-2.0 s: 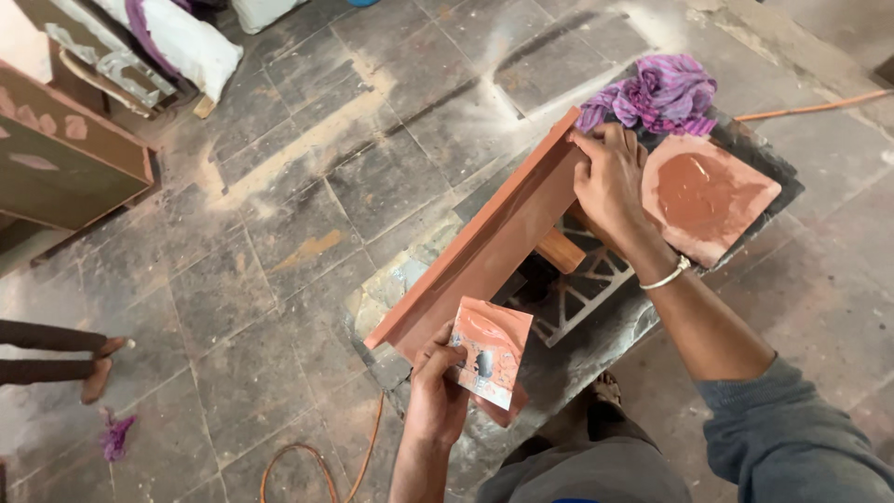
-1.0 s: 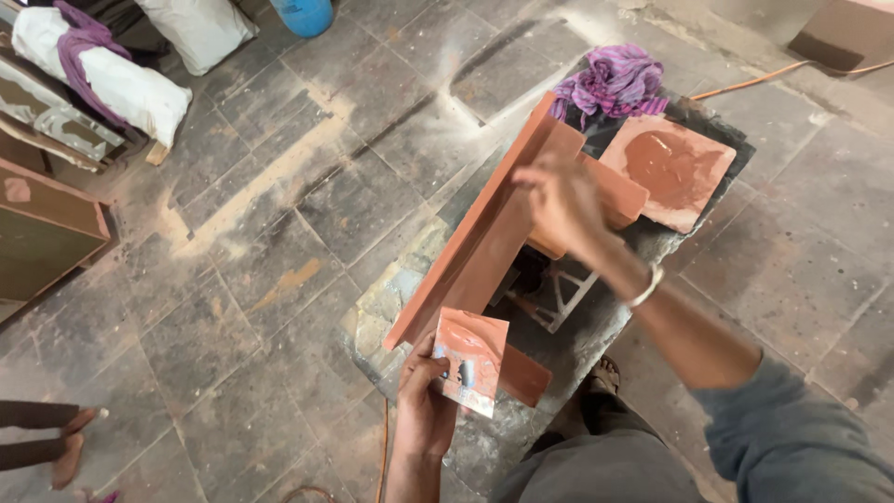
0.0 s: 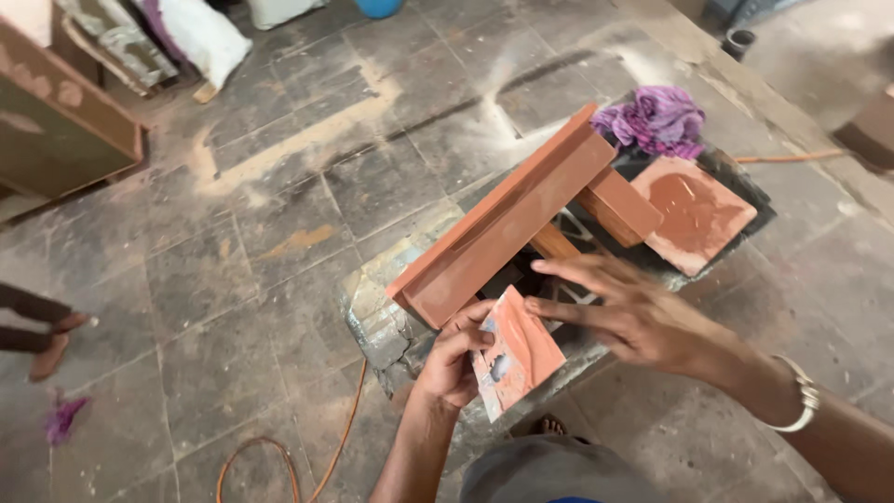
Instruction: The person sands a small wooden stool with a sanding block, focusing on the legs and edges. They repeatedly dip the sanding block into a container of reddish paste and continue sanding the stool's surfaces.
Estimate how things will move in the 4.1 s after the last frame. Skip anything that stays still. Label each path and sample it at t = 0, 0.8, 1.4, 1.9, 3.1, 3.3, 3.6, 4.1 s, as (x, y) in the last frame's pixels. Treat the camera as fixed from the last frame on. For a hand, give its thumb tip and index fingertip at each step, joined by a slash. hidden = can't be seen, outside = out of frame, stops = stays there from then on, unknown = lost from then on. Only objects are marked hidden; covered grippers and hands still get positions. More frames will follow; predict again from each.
flat metal putty scraper: (513, 352) (495, 329) (399, 352) (381, 356) (407, 401) (391, 360) (370, 375) (365, 367)
left hand: (485, 342)/(510, 307) (464, 332)/(474, 306) (375, 354)/(395, 327) (357, 355)/(384, 327) (382, 384)/(413, 369) (366, 356)/(393, 333) (347, 369)/(374, 344) (343, 360)/(371, 333)
right hand: (594, 331)/(529, 310) (575, 353)/(532, 336) (508, 230)/(506, 214) (550, 204)/(545, 187) (471, 414)/(421, 387) (452, 374)/(424, 370) (502, 242)/(492, 223) (482, 272)/(470, 255)

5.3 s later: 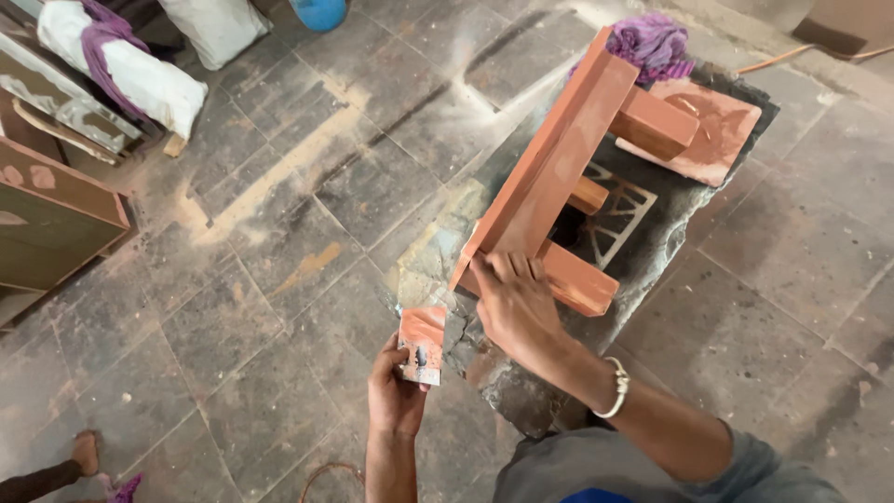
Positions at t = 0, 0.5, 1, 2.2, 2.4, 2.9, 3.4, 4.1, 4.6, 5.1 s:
flat metal putty scraper: (420, 345) (501, 383) (553, 308) (582, 287) (601, 266) (643, 216) (666, 228) (575, 316) (669, 251) (655, 192)
left hand: (403, 349)/(416, 321) (476, 376)/(496, 335) (535, 324)/(537, 281) (564, 300)/(549, 265) (582, 277)/(567, 242) (622, 224)/(618, 193) (638, 230)/(644, 198) (566, 321)/(548, 285) (639, 258)/(640, 228) (642, 201)/(629, 176)
right hand: (489, 284)/(482, 250) (566, 337)/(495, 346) (614, 233)/(557, 250) (575, 154)/(529, 162) (591, 123)/(554, 120) (635, 57)/(602, 51) (744, 153)/(694, 154) (546, 215)/(506, 195) (729, 192)/(683, 190) (728, 117)/(693, 117)

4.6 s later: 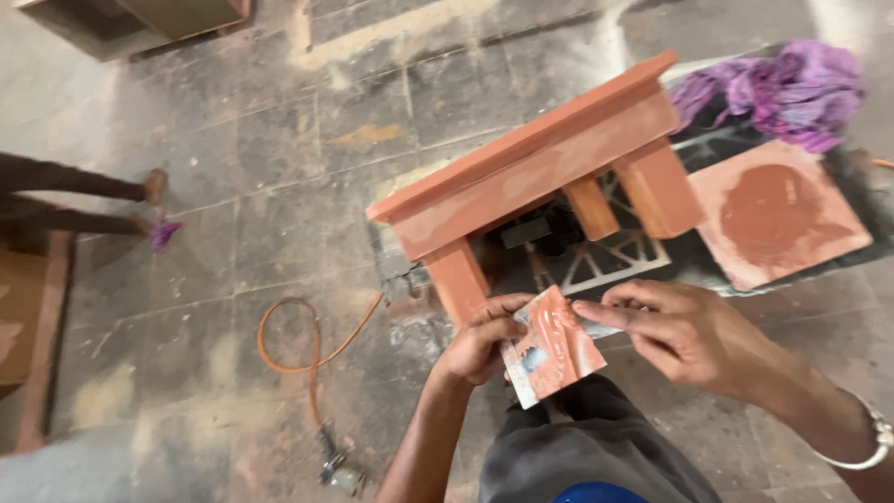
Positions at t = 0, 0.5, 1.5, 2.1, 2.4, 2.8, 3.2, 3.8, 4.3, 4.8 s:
small wooden stool: (538, 189) (538, 189) (538, 189) (538, 189) (538, 189) (538, 189) (538, 189) (538, 189) (538, 189) (491, 130)
flat metal putty scraper: (549, 347) (588, 287) (603, 305) (640, 235) (618, 217) (598, 200) (607, 173) (605, 206) (594, 247) (587, 175)
left hand: (517, 333)/(547, 308) (564, 287)/(581, 255) (584, 307)/(599, 285) (577, 232)/(563, 184) (565, 181)/(518, 118) (520, 162)/(516, 96) (516, 129)/(485, 59) (497, 131)/(471, 59) (478, 128)/(457, 55) (484, 119)/(468, 59)
right hand: (631, 339)/(575, 309) (704, 268)/(670, 243) (660, 328)/(630, 298) (643, 241)/(631, 222) (606, 212)/(594, 189) (610, 184)/(603, 173) (598, 203)/(591, 196) (605, 212)/(604, 214) (611, 243)/(591, 236) (589, 181)/(585, 176)

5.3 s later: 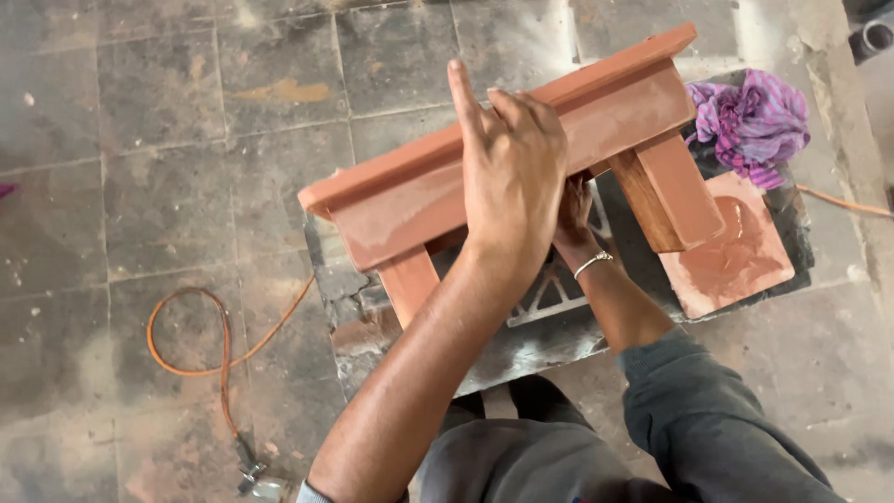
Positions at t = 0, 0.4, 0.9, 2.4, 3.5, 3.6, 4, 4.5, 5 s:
small wooden stool: (514, 175) (524, 180) (514, 177) (453, 230) (440, 232) (438, 228) (449, 227) (533, 200) (435, 236)
flat metal putty scraper: hidden hidden hidden (767, 262) (714, 241) (702, 246) (709, 250) (721, 266) (705, 258)
left hand: (506, 140)/(506, 92) (513, 130)/(513, 96) (523, 143)/(514, 99) (560, 210)/(546, 165) (734, 199)/(648, 176) (728, 191)/(653, 172) (708, 207)/(643, 200) (511, 306)/(522, 263) (378, 349)/(414, 284)
right hand: (539, 183)/(543, 170) (534, 191)/(538, 171) (561, 209)/(559, 192) (760, 259)/(753, 251) (709, 241)/(706, 242) (697, 263)/(694, 258) (702, 259)/(703, 258) (701, 264)/(699, 264) (696, 275)/(695, 268)

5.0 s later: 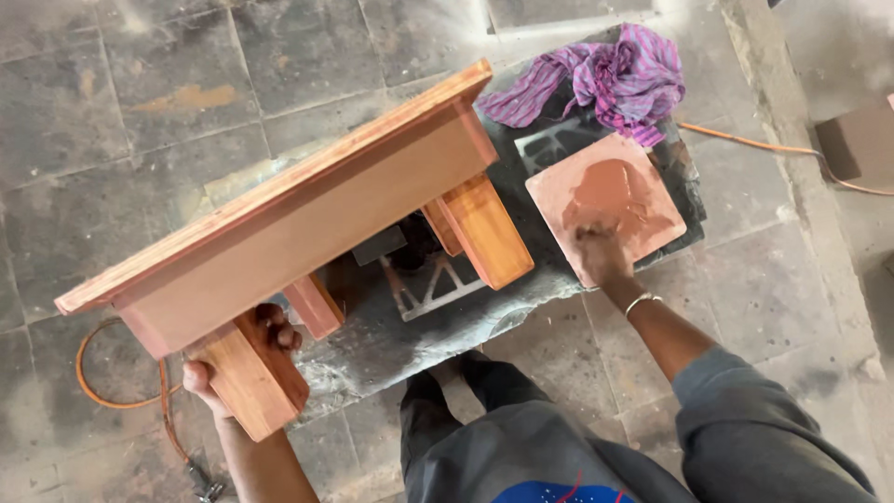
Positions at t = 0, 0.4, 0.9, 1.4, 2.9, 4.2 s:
small wooden stool: (310, 240) (347, 218) (324, 256) (194, 372) (111, 439) (231, 360)
flat metal putty scraper: (590, 228) (588, 218) (386, 345) (265, 382) (198, 444) (432, 402)
left hand: (172, 372)/(239, 297) (199, 411)/(270, 336) (213, 407)/(277, 347) (181, 416)/(256, 375) (165, 434)/(244, 382) (269, 402)/(325, 371)
right hand: (582, 245)/(583, 238) (568, 226)/(572, 226) (406, 352)/(392, 357) (313, 404)/(261, 383) (239, 457)/(193, 444) (434, 408)/(419, 406)

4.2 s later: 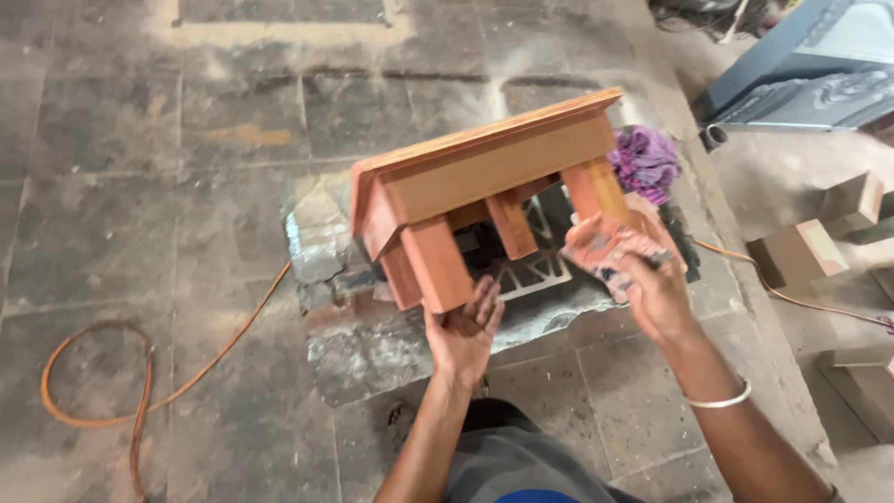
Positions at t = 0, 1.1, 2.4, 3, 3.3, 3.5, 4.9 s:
small wooden stool: (489, 193) (503, 180) stops
flat metal putty scraper: (610, 251) (629, 184) (635, 111) (607, 122) (623, 161) (602, 122) (562, 158)
left hand: (423, 299)/(470, 280) (564, 235)/(600, 232) (562, 232)/(598, 226) (559, 234)/(593, 230) (559, 233)/(596, 227) (561, 235)/(596, 228) (507, 273)/(534, 269)
right hand: (609, 259)/(599, 256) (638, 200)/(627, 188) (650, 125)/(637, 104) (624, 128)/(607, 113) (640, 157)/(616, 152) (626, 123)/(608, 109) (592, 172)/(575, 145)

